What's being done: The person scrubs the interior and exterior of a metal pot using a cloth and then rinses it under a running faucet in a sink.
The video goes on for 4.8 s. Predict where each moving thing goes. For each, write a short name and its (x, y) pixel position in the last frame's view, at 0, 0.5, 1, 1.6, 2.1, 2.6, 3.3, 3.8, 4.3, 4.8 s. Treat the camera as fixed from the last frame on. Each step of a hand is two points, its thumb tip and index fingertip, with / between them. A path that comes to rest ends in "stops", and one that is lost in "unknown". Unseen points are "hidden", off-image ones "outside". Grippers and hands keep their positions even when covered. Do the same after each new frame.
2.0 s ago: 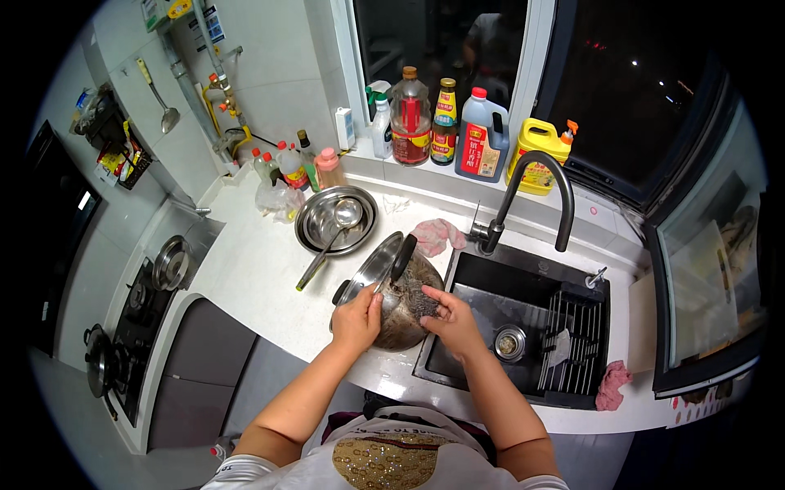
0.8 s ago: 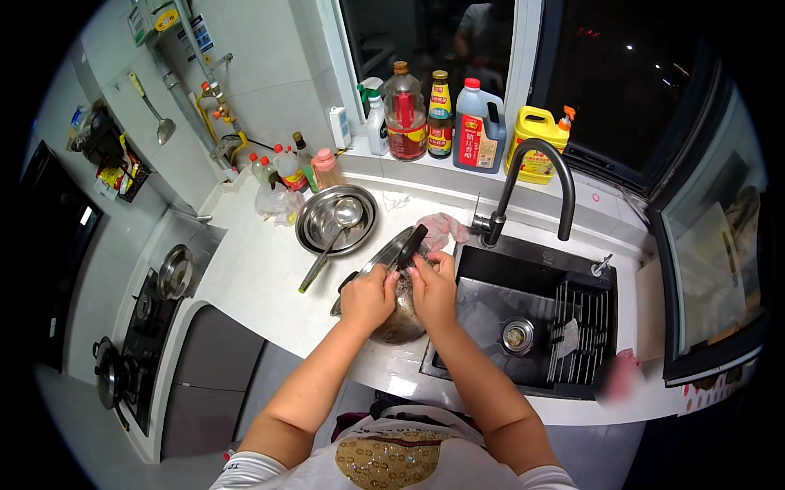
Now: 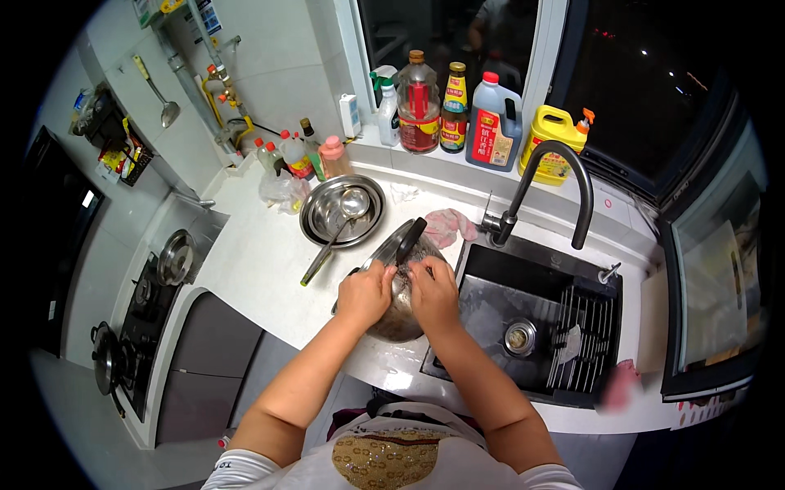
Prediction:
right hand: (416, 277)/(414, 267) (417, 278)/(419, 273) (411, 276)/(412, 271) (412, 276)/(413, 271) (416, 286)/(416, 282) (422, 281)/(422, 276) (416, 296)/(410, 285) stops

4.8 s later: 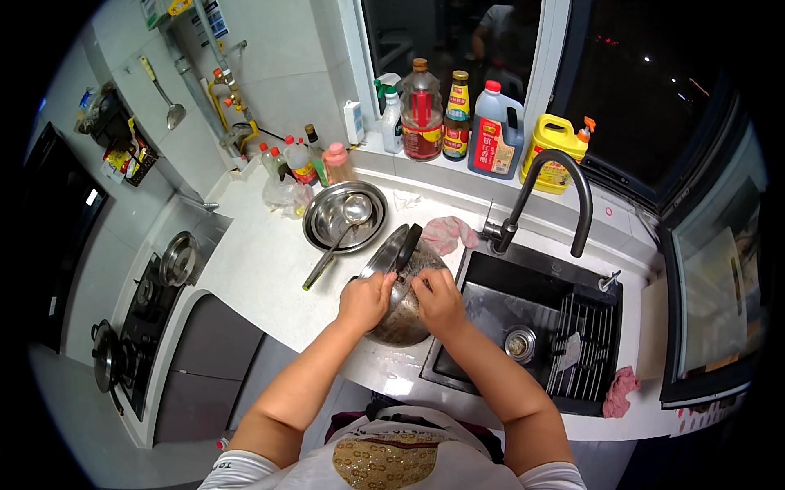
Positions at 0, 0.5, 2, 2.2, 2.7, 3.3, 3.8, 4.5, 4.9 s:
steel wool scrubber: (408, 282) (403, 289) (409, 294) (407, 295) (408, 292) (406, 293) (426, 293) (412, 290) (408, 292)
left hand: (392, 276)/(379, 290) (392, 276)/(379, 292) (399, 286)/(390, 295) (400, 292)/(391, 296) (399, 295)/(390, 297) (396, 294)/(387, 296) stops

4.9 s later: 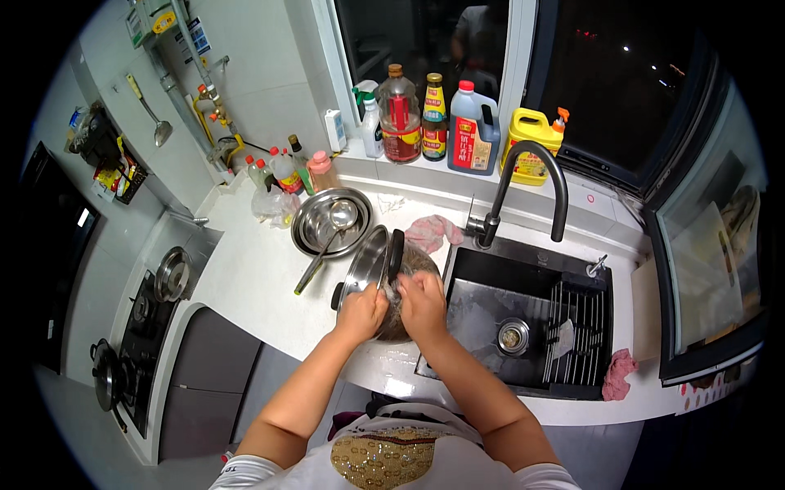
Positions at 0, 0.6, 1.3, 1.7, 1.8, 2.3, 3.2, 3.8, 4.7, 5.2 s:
steel pot with black handles: (388, 285) (383, 286) (385, 292) (388, 299) (389, 299) (391, 297) (384, 303) (385, 300) (379, 301) (387, 301)
steel wool scrubber: (395, 288) (393, 286) (397, 290) (400, 293) (400, 293) (407, 290) (417, 284) (411, 289) (400, 295) (439, 284)
left hand: (381, 289)/(374, 294) (390, 246)/(378, 261) (377, 284)/(373, 290) (379, 280)/(377, 296) (384, 274)/(381, 292) (382, 263)/(384, 283) (402, 318)/(394, 286) (398, 319)/(397, 295) (410, 319)/(405, 292) (399, 332)/(397, 301)
right hand: (402, 288)/(401, 277) (398, 291)/(390, 280) (397, 304)/(388, 295) (394, 313)/(387, 304) (399, 302)/(396, 293) (409, 301)/(407, 292) (413, 287)/(415, 277) (409, 296)/(406, 286) (405, 298)/(408, 291) (435, 294)/(436, 286)

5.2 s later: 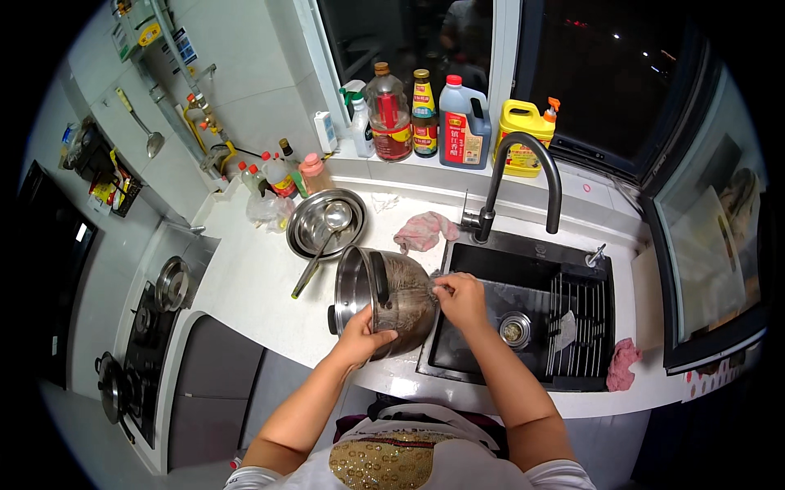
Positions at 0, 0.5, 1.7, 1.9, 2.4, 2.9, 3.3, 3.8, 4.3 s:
steel wool scrubber: (435, 282) (409, 309) hidden hidden hidden hidden hidden hidden hidden
left hand: (397, 332)/(394, 300) (380, 307)/(367, 309) (383, 290)/(369, 293) (385, 290)/(372, 292) (389, 299)/(375, 298) (378, 302)/(368, 300) stops
right hand: (432, 292)/(432, 284) (416, 308)/(413, 294) (417, 300)/(406, 284) (415, 310)/(402, 296) (417, 312)/(406, 296) (405, 305)/(392, 290) (400, 313)/(389, 300) (405, 296)/(394, 278) (402, 307)/(390, 289)

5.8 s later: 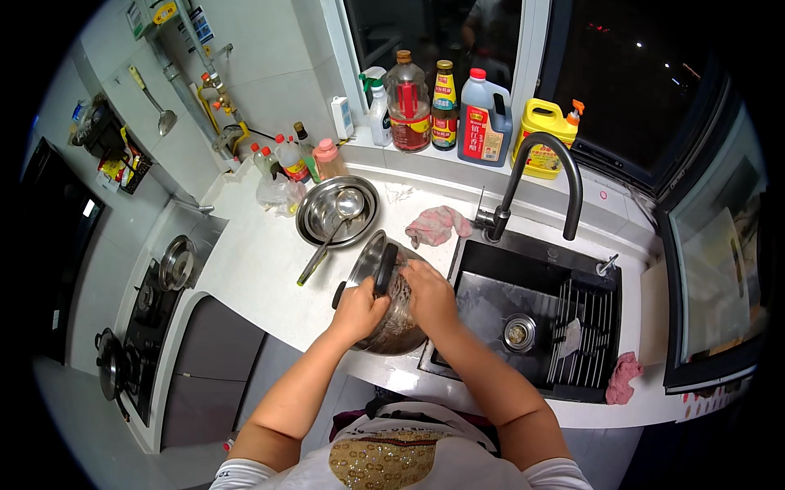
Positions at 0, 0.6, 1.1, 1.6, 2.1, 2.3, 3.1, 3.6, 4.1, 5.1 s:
left hand: (386, 296)/(372, 295) (383, 296)/(372, 292) (387, 295)/(374, 294) (377, 287)/(371, 286) (386, 288)/(375, 287) (383, 288)/(373, 287) (384, 244)/(372, 251) (377, 243)/(367, 250) (378, 246)/(367, 251) (379, 250)/(369, 253)
right hand: (411, 288)/(403, 273) (404, 295)/(395, 284) (422, 291)/(411, 282) (417, 308)/(404, 301) (428, 284)/(417, 273) (419, 302)/(407, 294) (426, 287)/(418, 279) (411, 302)/(398, 293) (425, 276)/(414, 264) (425, 294)/(415, 282)

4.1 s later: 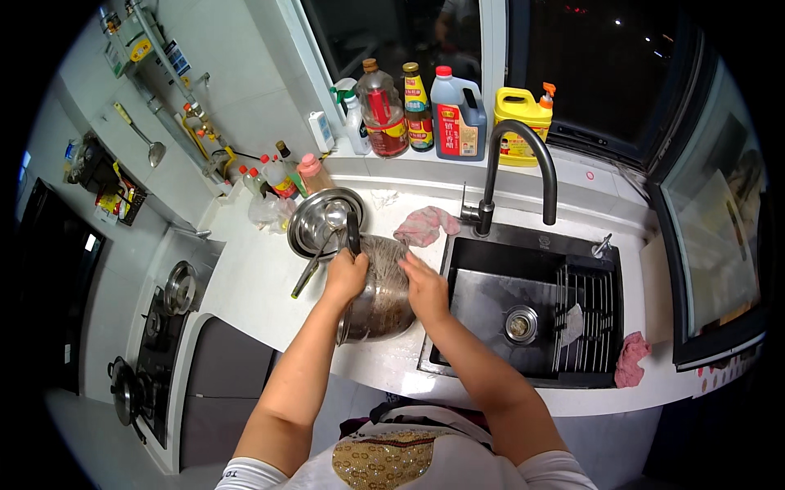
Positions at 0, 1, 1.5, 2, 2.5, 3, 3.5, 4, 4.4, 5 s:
left hand: (363, 252)/(355, 258) (364, 256)/(357, 261) (363, 259)/(356, 263) (365, 262)/(358, 266) (378, 258)/(366, 263) (367, 288)/(359, 300) (354, 259)/(354, 273) (332, 257)/(332, 273) stops
right hand: (412, 277)/(399, 266) (413, 295)/(402, 283) (403, 302)/(389, 294) (405, 293)/(388, 284) (421, 291)/(411, 279) (403, 315)/(387, 306) (401, 295)/(386, 286) (380, 291)/(368, 283) (382, 314)/(365, 303) (380, 310)/(365, 302)

